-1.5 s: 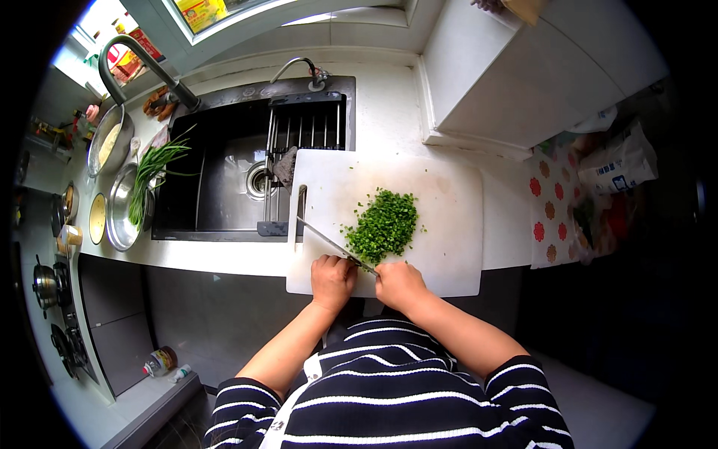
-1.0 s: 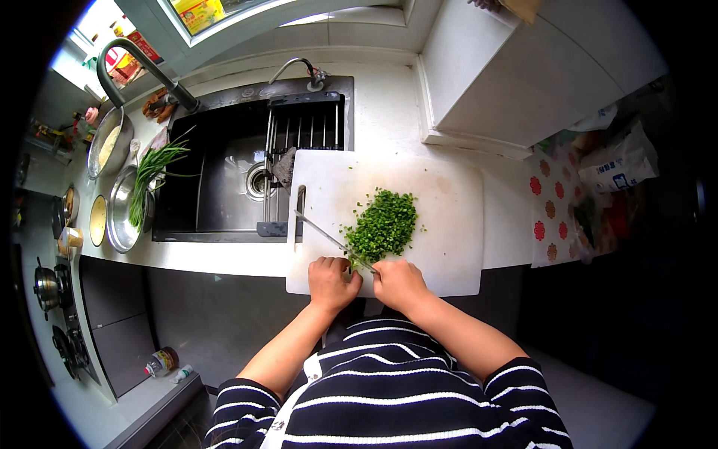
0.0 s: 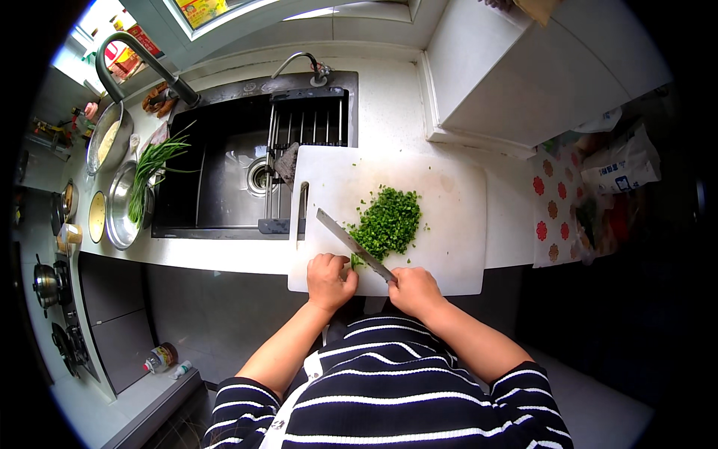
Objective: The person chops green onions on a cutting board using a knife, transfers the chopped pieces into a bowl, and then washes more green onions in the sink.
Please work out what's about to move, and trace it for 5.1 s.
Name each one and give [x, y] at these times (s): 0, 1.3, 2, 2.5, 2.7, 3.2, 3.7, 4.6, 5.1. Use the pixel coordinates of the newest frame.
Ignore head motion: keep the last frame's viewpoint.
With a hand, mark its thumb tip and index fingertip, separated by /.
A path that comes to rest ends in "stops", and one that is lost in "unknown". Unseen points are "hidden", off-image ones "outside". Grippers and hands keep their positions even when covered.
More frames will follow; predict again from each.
cleaver with wooden handle: [353, 245] [345, 252] [337, 248] [331, 244] [326, 241] [325, 241] [327, 246] [327, 239] [343, 221]
left hand: [352, 267]/[347, 262] [354, 267]/[350, 268] [352, 265]/[349, 266] [349, 269]/[347, 269] [350, 268]/[348, 269] [347, 269]/[346, 268] [344, 271]/[344, 271] stops
right hand: [393, 282]/[391, 284] [390, 286]/[389, 285] [380, 279]/[381, 279] [377, 274]/[377, 275] [371, 272]/[372, 272] [368, 271]/[368, 272] [369, 277]/[369, 277] [364, 272]/[364, 270] [378, 259]/[378, 258]

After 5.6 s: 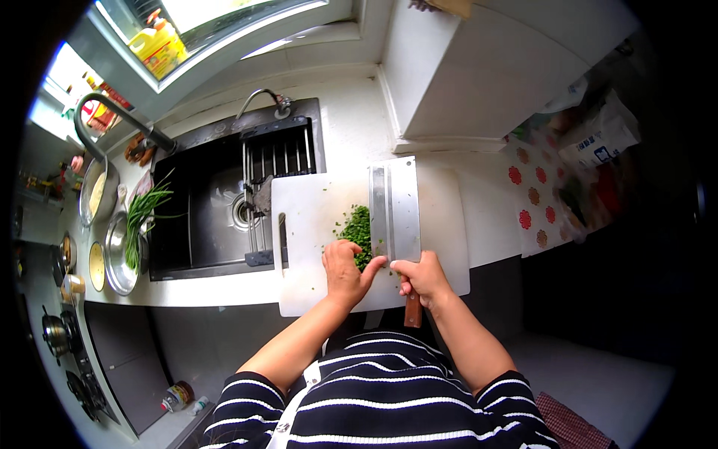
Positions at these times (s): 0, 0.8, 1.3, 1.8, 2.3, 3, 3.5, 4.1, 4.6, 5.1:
cleaver with wooden handle: [396, 219] [397, 220] [395, 214] [384, 212] [389, 202] [370, 269] [387, 276] [399, 269] [385, 224] [407, 212]
pile of chopped green onions: [359, 232] [359, 232] [359, 232] [359, 232] [359, 232] [371, 228] [374, 229] [365, 243] stops
left hand: [376, 256]/[357, 248] [363, 227]/[349, 226] [392, 262]/[373, 256] [380, 267]/[366, 264] [350, 254]/[341, 253] [375, 272]/[356, 235] [367, 240]/[350, 221] [317, 242]/[316, 248] [357, 251]/[350, 243] [352, 260]/[349, 254]
right hand: [393, 263]/[397, 267] [398, 269]/[401, 272] [396, 255]/[403, 266] [384, 252]/[394, 263] [381, 244]/[388, 253] [403, 277]/[406, 278] [431, 282]/[435, 283] [430, 290]/[429, 284] [408, 272]/[417, 252] [402, 263]/[404, 245]

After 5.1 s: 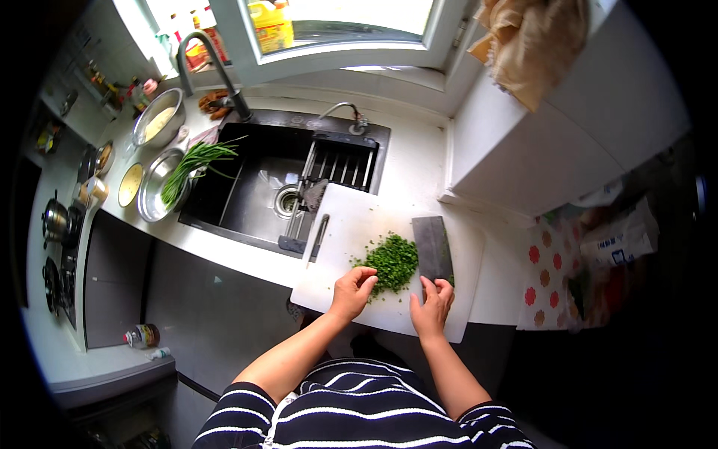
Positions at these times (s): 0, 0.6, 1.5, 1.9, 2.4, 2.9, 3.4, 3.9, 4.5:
cleaver with wooden handle: [433, 253] [436, 256] [436, 256] [436, 256] [436, 256] [433, 257] [440, 272] [416, 310] [388, 292]
yellow enamel bowl: [130, 185] [130, 185] [149, 153] [327, 184] [409, 174] [406, 181] stops
left hand: [373, 276]/[372, 270] [160, 205]/[164, 207] [145, 183]/[147, 194] [305, 206]/[301, 216] [390, 196]/[388, 203] [380, 224]/[375, 229] [359, 311]/[367, 258] [381, 305]/[385, 254] [401, 298]/[416, 278]
right hand: [413, 294]/[421, 280] [167, 213]/[170, 199] [158, 190]/[183, 178] [333, 223]/[345, 223] [422, 276]/[435, 268] [423, 305]/[434, 290] [427, 316]/[432, 318] [400, 337]/[393, 349] [372, 326]/[368, 337]

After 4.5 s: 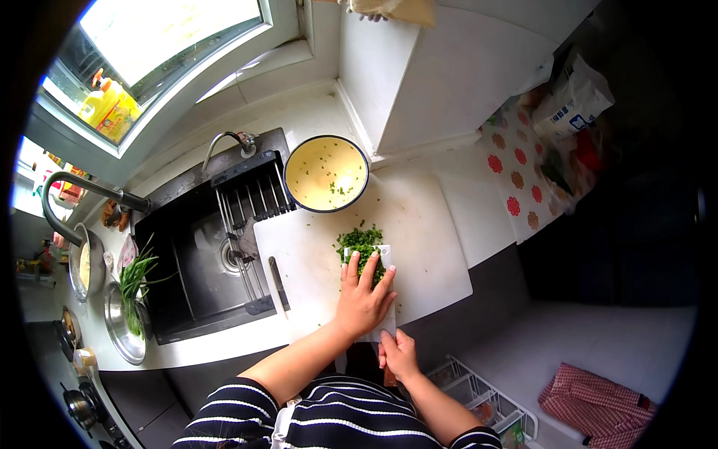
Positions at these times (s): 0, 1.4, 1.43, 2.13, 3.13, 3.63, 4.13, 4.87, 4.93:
cleaver with wooden handle: [376, 292] [376, 206] [376, 208] [407, 239] [398, 259] [409, 271] [362, 281] [347, 161] [349, 161]
pile of chopped green onions: [363, 258] [319, 173] [328, 171] stops
left hand: [392, 294]/[394, 268] [343, 149]/[338, 140] [343, 150]/[338, 140] [328, 245]/[318, 225] [339, 244]/[327, 221] [338, 240]/[326, 217] [367, 280]/[357, 258] [329, 155]/[325, 153] [325, 159]/[322, 158]
right hand: [381, 332]/[384, 343] [396, 234]/[400, 251] [397, 235]/[400, 252] [426, 279]/[434, 284] [423, 297]/[432, 299] [419, 306]/[423, 318] [366, 321]/[370, 331] [360, 208]/[372, 222] [363, 209]/[375, 223]

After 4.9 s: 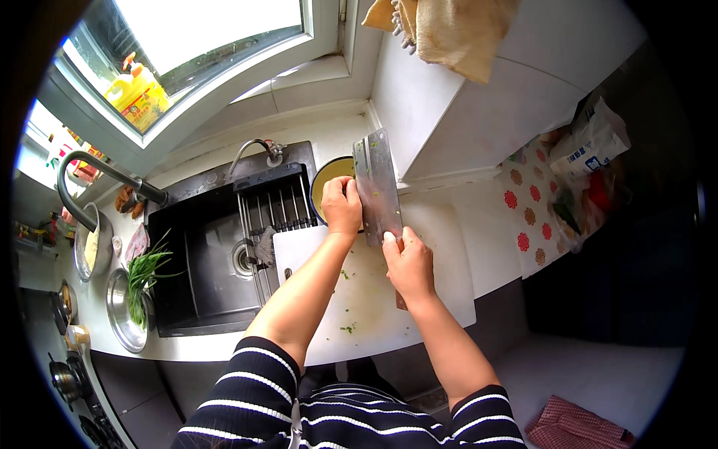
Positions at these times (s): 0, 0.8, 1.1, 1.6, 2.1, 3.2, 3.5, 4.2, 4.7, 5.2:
cleaver with wooden handle: [378, 189] [427, 273] [421, 268] [424, 262] stops
bunch of whole green onions: [142, 274] [142, 274] [142, 274] [142, 274] [142, 274] [142, 274] [142, 274] [142, 274] [144, 280] [174, 272]
left hand: [352, 181]/[349, 179] [340, 187]/[341, 172] [333, 175]/[337, 170] [311, 177]/[329, 179] [299, 175]/[334, 187] [325, 179]/[352, 182] [325, 177]/[354, 183] [194, 261]/[206, 259] [152, 304]/[163, 297] [165, 297]/[173, 290]
right hand: [387, 235]/[396, 249] [433, 304]/[435, 317] [426, 299]/[435, 303] [336, 261]/[337, 209] [333, 236]/[327, 200] [340, 209]/[338, 187] [342, 220]/[336, 204] [298, 234]/[293, 204] [136, 301]/[127, 293] [153, 295]/[151, 283]

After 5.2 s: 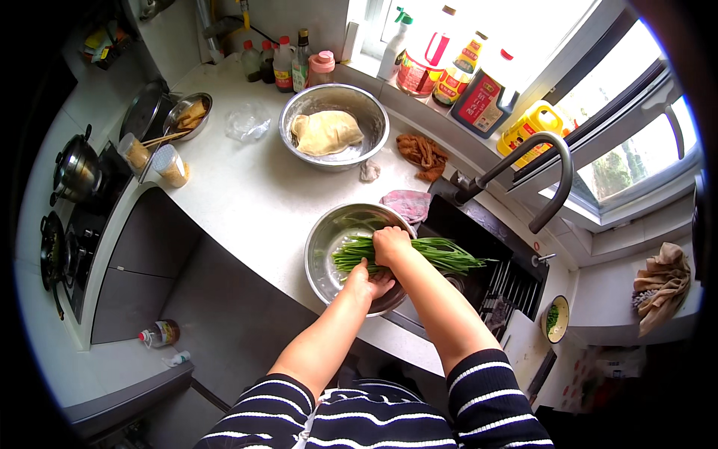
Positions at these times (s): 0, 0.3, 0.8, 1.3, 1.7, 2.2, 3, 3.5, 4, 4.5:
bunch of whole green onions: [402, 253] [402, 255] [415, 237] [472, 212] [546, 264] [563, 278] [550, 271] [606, 253] [551, 255] [550, 249]
left hand: [363, 258]/[381, 262] [362, 261]/[380, 263] [365, 264]/[365, 272] [473, 223]/[470, 166] [596, 269]/[594, 260] [604, 269]/[595, 268] [601, 272]/[594, 273] [669, 221]/[653, 222] [601, 221]/[591, 224] [604, 229]/[594, 230]
right hand: [380, 258]/[382, 244] [379, 252]/[381, 246] [390, 238]/[389, 229] [470, 226]/[476, 216] [544, 279]/[568, 235] [522, 321]/[552, 281] [532, 287]/[530, 280] [485, 296]/[477, 298] [555, 302]/[558, 301] [538, 282]/[531, 281]

